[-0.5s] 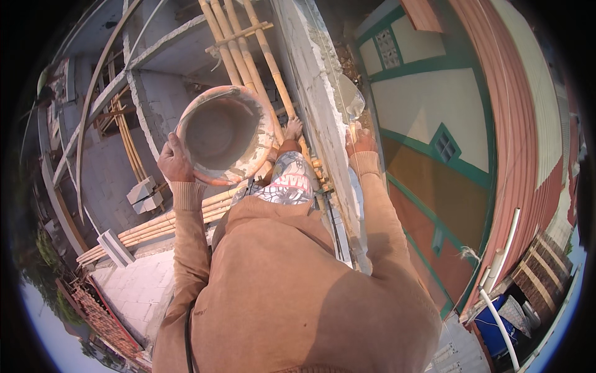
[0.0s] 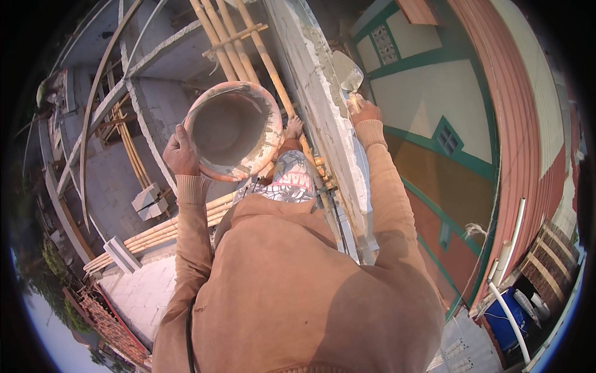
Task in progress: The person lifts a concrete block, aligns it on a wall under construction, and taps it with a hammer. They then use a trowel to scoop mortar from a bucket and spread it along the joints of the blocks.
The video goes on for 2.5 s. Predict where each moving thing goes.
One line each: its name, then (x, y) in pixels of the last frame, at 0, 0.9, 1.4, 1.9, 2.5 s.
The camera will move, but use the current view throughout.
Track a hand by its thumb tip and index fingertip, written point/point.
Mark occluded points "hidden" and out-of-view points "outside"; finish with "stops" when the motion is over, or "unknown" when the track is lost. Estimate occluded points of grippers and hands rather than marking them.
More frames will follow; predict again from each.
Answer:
orange mortar bucket: (233, 131) (204, 113) (194, 89) (192, 75) (193, 77)
metal trowel with wooden handle: (349, 82) (216, 90) (186, 93) (205, 74) (215, 81)
left hand: (178, 126)/(192, 137) (143, 107)/(157, 118) (125, 78)/(142, 75) (127, 57)/(144, 62) (140, 59)/(148, 82)
right hand: (352, 101)/(361, 96) (243, 132)/(240, 113) (230, 122)/(222, 105) (245, 108)/(244, 92) (256, 109)/(256, 102)

